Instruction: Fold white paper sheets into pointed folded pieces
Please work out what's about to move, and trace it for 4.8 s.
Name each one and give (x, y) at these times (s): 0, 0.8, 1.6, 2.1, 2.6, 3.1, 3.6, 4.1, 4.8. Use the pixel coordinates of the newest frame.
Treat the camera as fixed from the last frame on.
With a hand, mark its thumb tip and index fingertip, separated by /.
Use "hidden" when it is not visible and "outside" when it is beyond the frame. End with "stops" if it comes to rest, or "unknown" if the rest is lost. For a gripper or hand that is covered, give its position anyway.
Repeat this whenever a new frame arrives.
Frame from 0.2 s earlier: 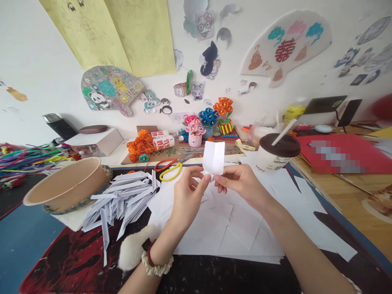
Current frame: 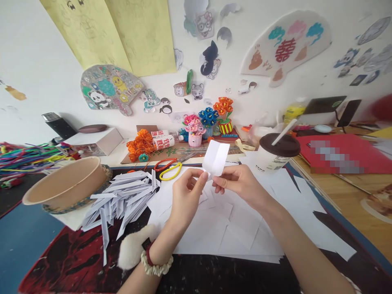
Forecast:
small folded white paper: (215, 159) (222, 162) (222, 162) (220, 165) (222, 163) (223, 162) (221, 166) (220, 168) (216, 186)
left hand: (208, 174)/(206, 179) (208, 175)/(206, 183) (210, 175)/(205, 186) (207, 175)/(205, 187) (215, 180)/(213, 194) (214, 179)/(212, 196) (211, 180)/(204, 196) (208, 177)/(207, 194) (209, 179)/(208, 187)
right hand: (212, 179)/(209, 182) (211, 180)/(212, 186) (210, 181)/(213, 188) (211, 185)/(214, 192) (217, 181)/(219, 188) (217, 181)/(221, 188) (215, 187)/(218, 192) (215, 189)/(217, 192) (213, 176)/(219, 186)

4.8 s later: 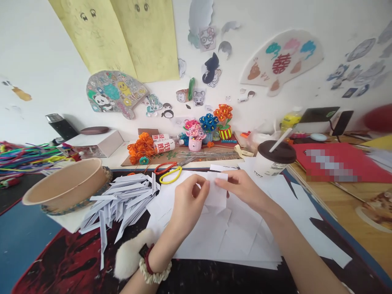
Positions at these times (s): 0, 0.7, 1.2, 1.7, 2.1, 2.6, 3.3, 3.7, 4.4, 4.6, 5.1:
small folded white paper: (216, 190) (215, 195) (217, 197) (218, 194) (216, 194) (217, 195) (218, 199) (219, 202) stops
left hand: (210, 183)/(208, 191) (205, 187)/(214, 184) (206, 188)/(215, 183) (212, 181)/(207, 193) (209, 180)/(205, 189) (211, 182)/(208, 187) (211, 182)/(209, 186) (212, 182)/(210, 188) stops
right hand: (213, 180)/(218, 190) (212, 181)/(222, 195) (215, 177)/(219, 191) (214, 178)/(213, 190) (210, 192)/(215, 196) (210, 192)/(223, 197) (210, 192)/(221, 199) (212, 194)/(222, 201) (212, 196)/(218, 203) (210, 199)/(223, 204) (213, 195)/(225, 201)

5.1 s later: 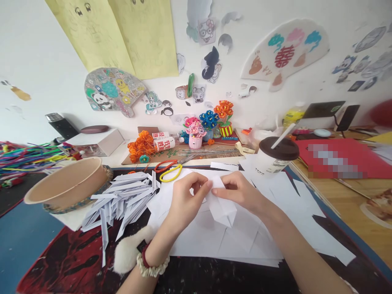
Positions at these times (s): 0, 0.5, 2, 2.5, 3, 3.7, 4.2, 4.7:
small folded white paper: (220, 202) (223, 194) (221, 185) (215, 166) (222, 163) (218, 165) stops
left hand: (211, 183)/(209, 189) (206, 180)/(205, 190) (205, 178)/(204, 183) (207, 176)/(201, 179) (207, 183)/(205, 170) (203, 183)/(214, 185) (207, 181)/(211, 182) (206, 180)/(206, 174)
right hand: (212, 193)/(225, 199) (215, 186)/(221, 194) (213, 183)/(219, 190) (209, 177)/(209, 182) (217, 171)/(226, 183) (217, 173)/(225, 188) (216, 174)/(224, 188) (213, 182)/(214, 186)

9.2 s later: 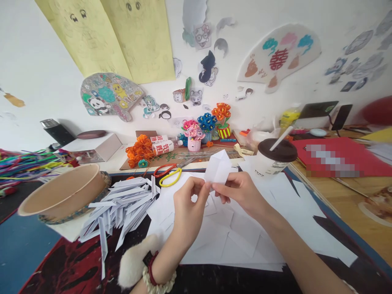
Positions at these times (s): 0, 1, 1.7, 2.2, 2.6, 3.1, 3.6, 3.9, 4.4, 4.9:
small folded white paper: (218, 169) (216, 174) (217, 173) (221, 169) (221, 170) (222, 170) (219, 172) (214, 172) (210, 187) (210, 206)
left hand: (210, 184)/(208, 191) (208, 181)/(207, 192) (207, 180)/(207, 192) (214, 185)/(215, 197) (213, 185)/(213, 199) (213, 188)/(211, 201) (209, 185)/(208, 194) (202, 183)/(203, 187) (200, 186)/(199, 187) (201, 203)/(202, 204)
right hand: (212, 186)/(212, 191) (212, 190)/(217, 197) (213, 189)/(217, 194) (215, 184)/(220, 192) (214, 186)/(218, 193) (214, 184)/(217, 192) (211, 182)/(212, 189) (219, 172)/(224, 184) (216, 183)/(218, 188) (218, 202)/(218, 203)

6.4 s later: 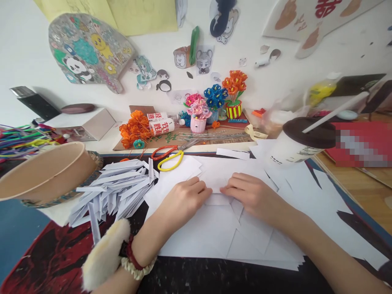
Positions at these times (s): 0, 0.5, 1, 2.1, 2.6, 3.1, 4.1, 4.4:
right hand: (237, 188)/(225, 199) (232, 189)/(226, 200) (226, 190)/(231, 203) (239, 188)/(224, 196) (235, 185)/(231, 198) (235, 185)/(237, 200) (232, 186)/(238, 198) (237, 185)/(236, 198)

